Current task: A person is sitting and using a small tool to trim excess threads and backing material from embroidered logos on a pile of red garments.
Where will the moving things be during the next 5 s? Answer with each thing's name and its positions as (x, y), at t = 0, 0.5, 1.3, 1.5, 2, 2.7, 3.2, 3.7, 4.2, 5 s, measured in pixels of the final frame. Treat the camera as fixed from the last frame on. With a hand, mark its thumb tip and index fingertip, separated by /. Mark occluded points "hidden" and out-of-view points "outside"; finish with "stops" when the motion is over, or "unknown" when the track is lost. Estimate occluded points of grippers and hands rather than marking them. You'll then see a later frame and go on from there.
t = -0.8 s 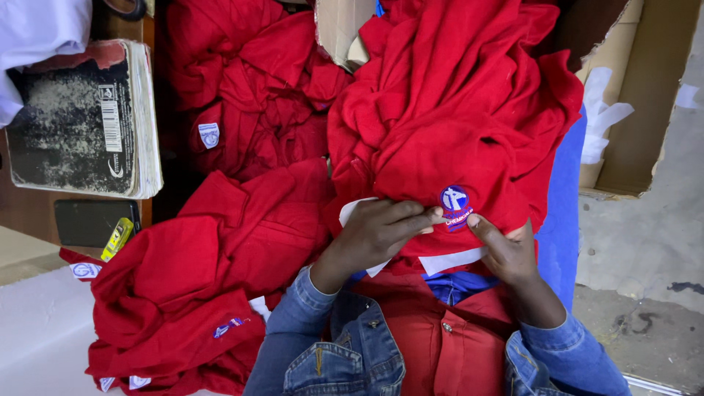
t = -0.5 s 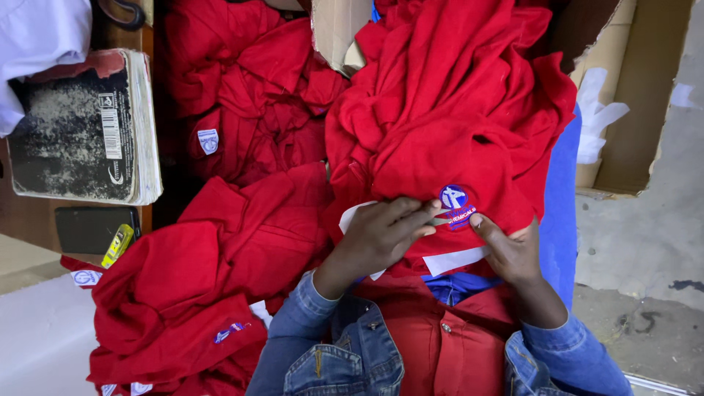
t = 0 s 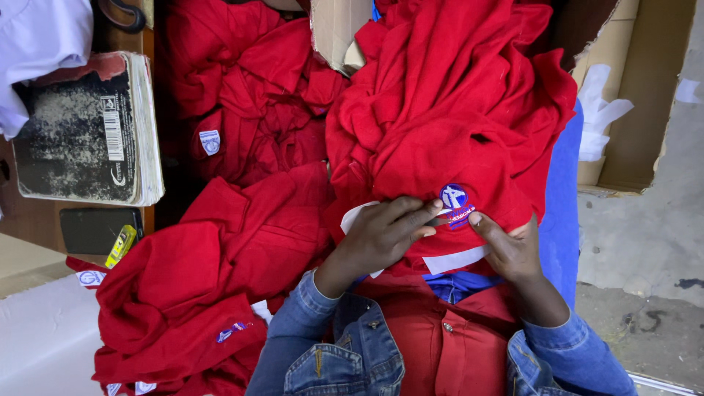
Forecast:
small metal thread snips: (433, 219) (432, 221) (431, 217) (435, 218) (435, 214) (458, 236) (459, 239) (460, 238) (453, 237) (415, 275)
left hand: (432, 228)/(438, 208) (432, 229)/(440, 209) (428, 228)/(430, 211) (435, 226)/(436, 210) (435, 223)/(438, 207) (460, 246)/(459, 224) (458, 248)/(458, 226) (458, 247)/(460, 228) (455, 243)/(460, 231) (440, 280)/(467, 282)
right hand: (473, 211)/(470, 194) (469, 213)/(466, 196) (474, 210)/(472, 195) (471, 211)/(469, 195) (478, 206)/(476, 194) (492, 205)/(495, 195) (493, 207)/(494, 197) (491, 209)/(492, 204) (494, 211)/(495, 205) (506, 204)/(500, 194)

